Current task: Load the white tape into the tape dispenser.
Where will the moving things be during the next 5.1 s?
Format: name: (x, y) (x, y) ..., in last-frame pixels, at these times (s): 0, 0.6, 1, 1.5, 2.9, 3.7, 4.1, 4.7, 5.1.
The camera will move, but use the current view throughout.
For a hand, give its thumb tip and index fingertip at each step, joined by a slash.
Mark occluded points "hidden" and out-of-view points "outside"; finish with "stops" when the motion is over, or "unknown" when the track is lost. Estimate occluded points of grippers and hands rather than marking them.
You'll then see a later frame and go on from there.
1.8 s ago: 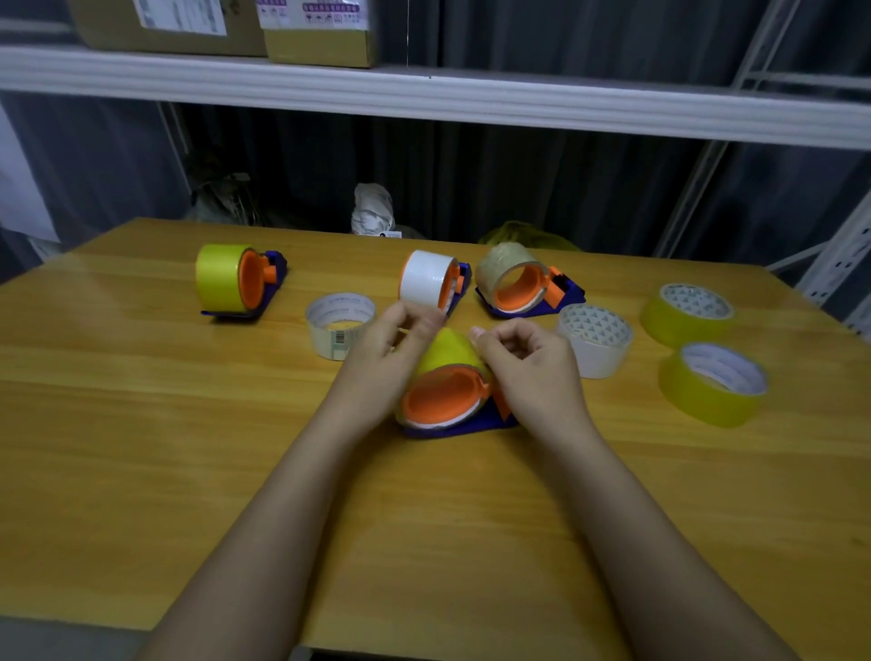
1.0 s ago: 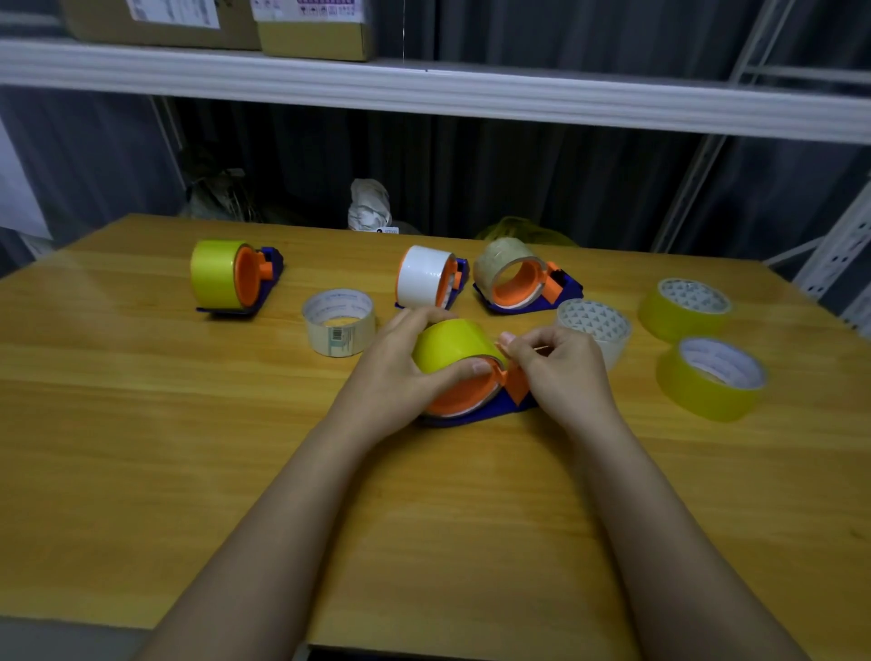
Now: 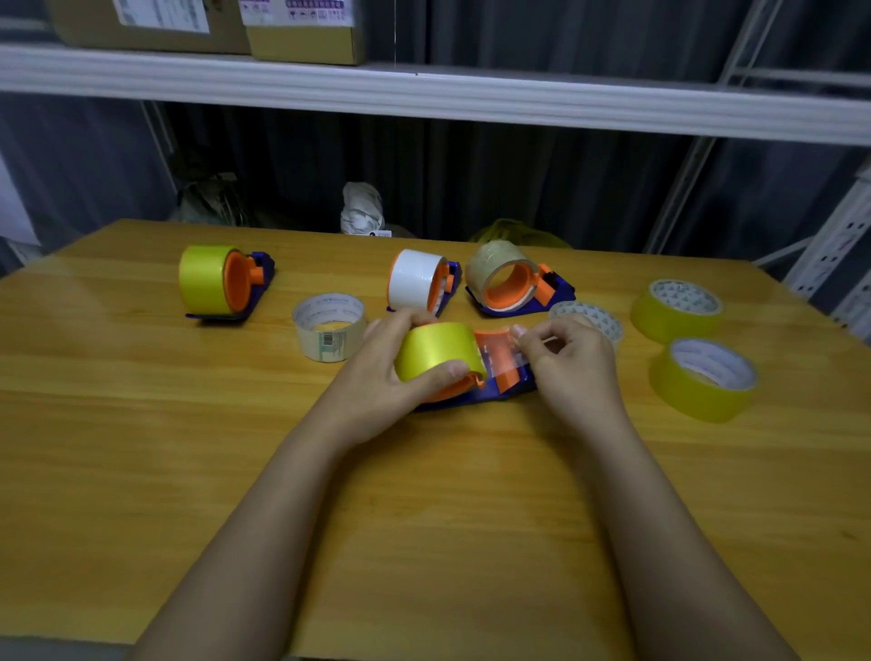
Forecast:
blue and orange dispenser with yellow tape: (453, 365) (451, 365) (432, 368) (436, 357) (427, 373) (436, 378) (436, 377) (443, 371) (434, 348)
left hand: (464, 363)/(445, 327) (436, 335)/(441, 334) (429, 312)/(425, 332) (413, 312)/(418, 329) (400, 290)/(420, 291) (443, 315)/(460, 302) (440, 315)/(429, 328) (433, 310)/(428, 325) (418, 306)/(416, 312)
right hand: (514, 324)/(519, 343) (523, 316)/(525, 336) (504, 324)/(509, 340) (509, 320)/(513, 339) (488, 334)/(484, 357) (491, 317)/(492, 349) (516, 312)/(515, 334) (550, 307)/(549, 330) (526, 304)/(524, 337)

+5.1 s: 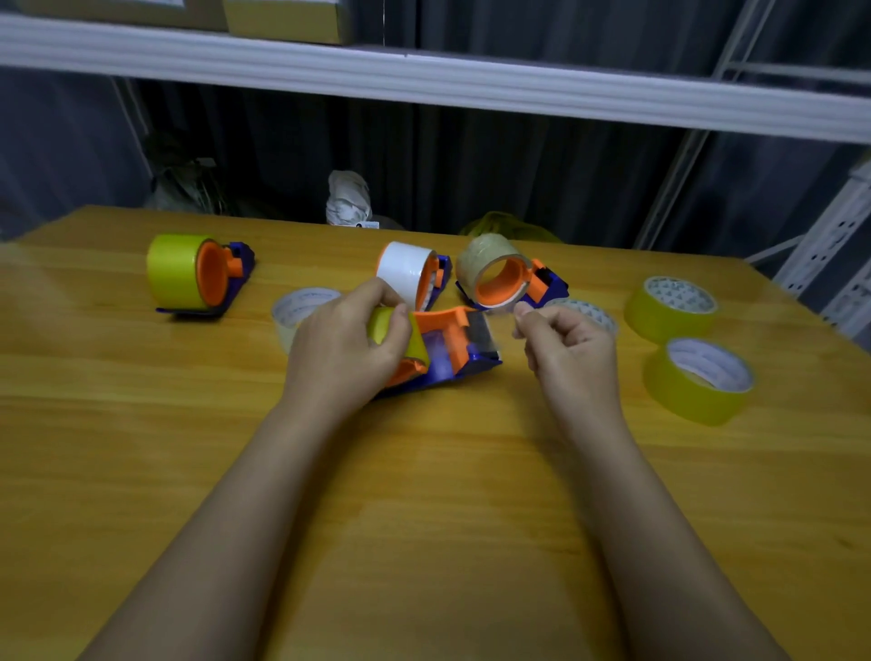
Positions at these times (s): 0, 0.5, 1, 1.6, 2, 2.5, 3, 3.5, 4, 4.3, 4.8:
blue and orange dispenser with yellow tape: (422, 349) (422, 319) (431, 326) (440, 339) (436, 340) (442, 345) (441, 343) (434, 334) (431, 330) (433, 328) (440, 329)
left hand: (405, 304)/(403, 310) (393, 287)/(393, 287) (405, 291)/(406, 291) (413, 298)/(416, 293) (410, 295)/(412, 293) (414, 299)/(418, 297) (413, 299)/(416, 295) (404, 292)/(407, 291) (396, 291)/(399, 288) (397, 293)/(402, 289) (394, 295)/(426, 286)
right hand: (520, 302)/(517, 338) (531, 305)/(526, 339) (545, 300)/(540, 331) (548, 297)/(546, 329) (544, 291)/(539, 331) (544, 288)/(535, 333) (548, 290)/(534, 333) (546, 291)/(540, 333) (540, 299)/(518, 307) (541, 296)/(525, 311) (562, 298)/(546, 311)

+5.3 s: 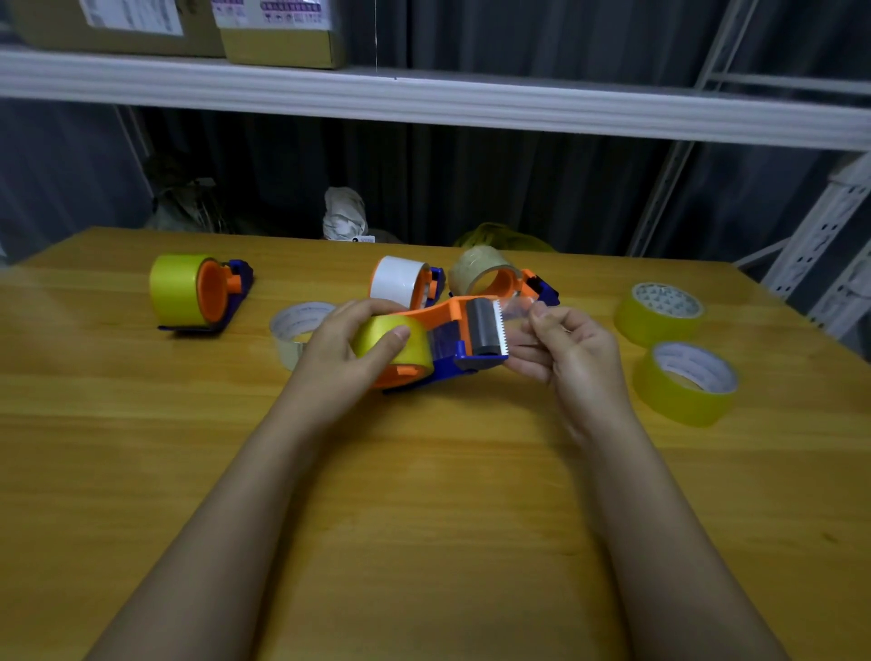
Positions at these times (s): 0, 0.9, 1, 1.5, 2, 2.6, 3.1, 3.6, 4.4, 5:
blue and orange dispenser with yellow tape: (426, 343) (418, 342) (419, 342) (412, 338) (410, 342) (409, 337) (396, 323) (406, 329) stops
left hand: (408, 323)/(407, 302) (391, 311)/(402, 301) (390, 311)/(403, 303) (384, 305)/(394, 300) (386, 307)/(396, 301) (379, 303)/(388, 295) (358, 293)/(369, 286) (375, 298)/(379, 287) stops
right hand: (532, 306)/(521, 321) (521, 311)/(510, 326) (520, 311)/(509, 326) (517, 304)/(497, 305) (528, 311)/(511, 331) (532, 298)/(538, 292) (578, 295)/(571, 291) (504, 314)/(489, 319) (498, 321)/(492, 313) (516, 310)/(513, 300)

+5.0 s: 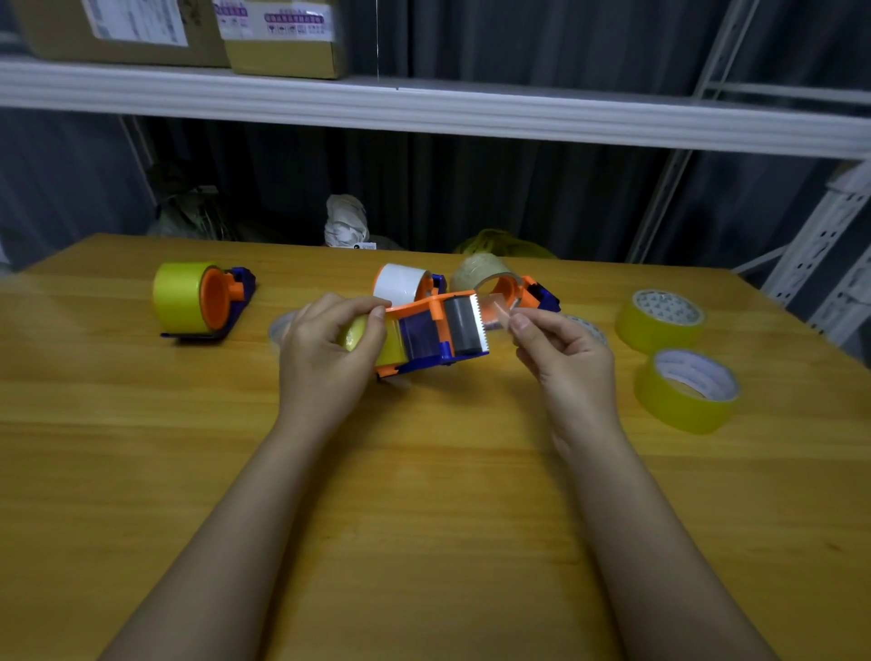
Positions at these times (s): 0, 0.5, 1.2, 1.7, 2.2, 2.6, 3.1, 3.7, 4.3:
blue and orange dispenser with yellow tape: (408, 335) (414, 338) (416, 337) (405, 326) (422, 357) (413, 355) (424, 332) (476, 316) (354, 275)
left hand: (380, 306)/(387, 298) (379, 307)/(385, 295) (380, 305)/(389, 293) (359, 291)/(372, 286) (398, 323)/(407, 318) (391, 321)/(403, 318) (379, 299)/(402, 301) (446, 321)/(441, 294) (328, 262)/(346, 263)
right hand: (517, 319)/(515, 308) (512, 323)/(502, 312) (503, 323)/(488, 315) (497, 313)/(498, 277) (479, 322)/(496, 277) (445, 344)/(456, 280) (434, 357)/(460, 299) (486, 333)/(484, 317) (383, 288)/(382, 292)

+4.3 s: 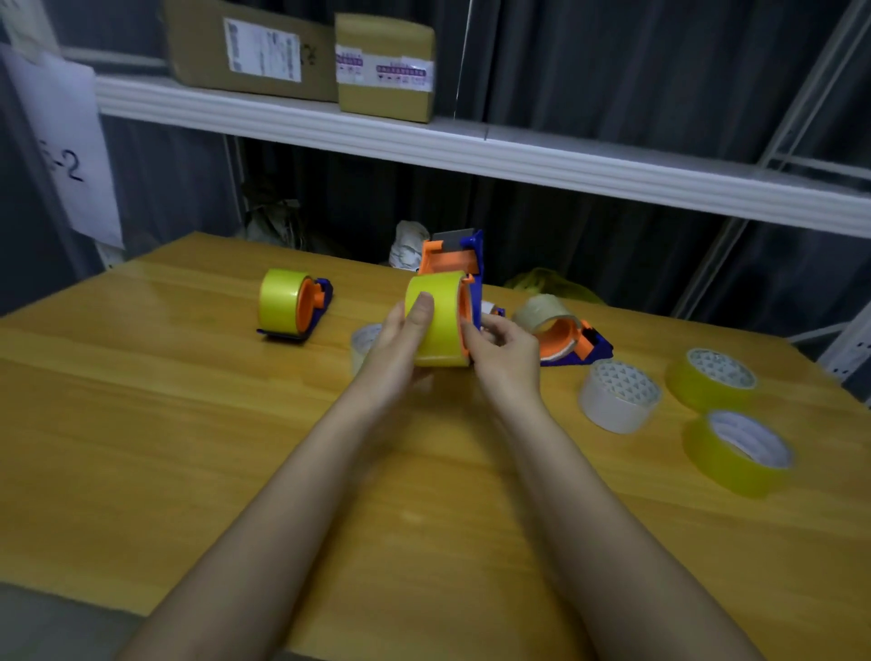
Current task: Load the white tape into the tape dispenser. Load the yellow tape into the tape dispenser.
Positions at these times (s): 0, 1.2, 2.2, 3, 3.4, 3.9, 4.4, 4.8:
blue and orange dispenser with yellow tape: (445, 303) (358, 319) stops
blue and orange dispenser with white tape: (490, 312) (490, 312) (492, 319) (461, 334) (440, 358) (460, 386) (501, 381) (500, 385)
thin clear tape roll with barcode: (367, 348) (428, 354) (584, 405) (608, 399) stops
left hand: (431, 290)/(432, 290) (354, 266)/(337, 288) (481, 305)/(474, 280) (443, 334)/(445, 327) (413, 300)/(422, 314) (414, 291)/(447, 331) (500, 364)/(474, 300) (507, 380)/(481, 313)
right hand: (460, 315)/(461, 318) (423, 365)/(425, 356) (573, 415)/(576, 421) (486, 359)/(496, 334) (475, 353)/(484, 324) (469, 383)/(474, 326) (510, 371)/(505, 340) (507, 373)/(501, 339)

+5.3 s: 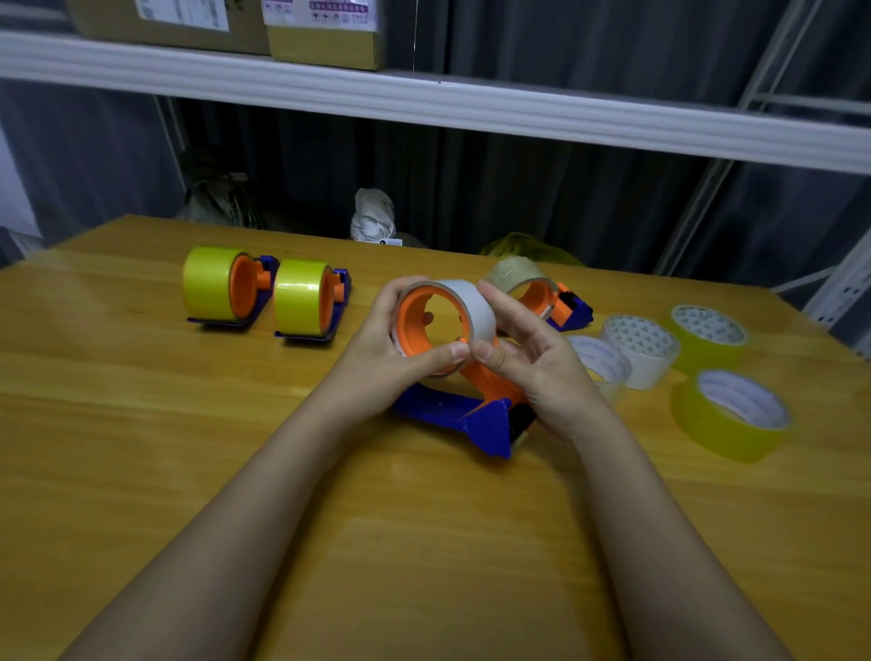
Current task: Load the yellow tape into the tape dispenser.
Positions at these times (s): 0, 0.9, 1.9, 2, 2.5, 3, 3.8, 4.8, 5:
blue and orange dispenser with white tape: (456, 360) (454, 361) (437, 353) (436, 353) (436, 349) (443, 350) (452, 347) (461, 297) (457, 301)
left hand: (464, 350)/(436, 276) (414, 306)/(417, 294) (405, 310)/(405, 289) (397, 320)/(402, 295) (397, 319)/(398, 289) (400, 328)/(404, 272) (453, 313)/(428, 293) (430, 313)/(448, 304) (428, 318)/(450, 303)
right hand: (471, 350)/(476, 283) (460, 358)/(477, 289) (448, 351)/(472, 313) (441, 357)/(469, 313) (446, 360)/(464, 298) (451, 363)/(467, 308) (487, 322)/(486, 302) (482, 310)/(480, 288) (475, 309)/(475, 290)

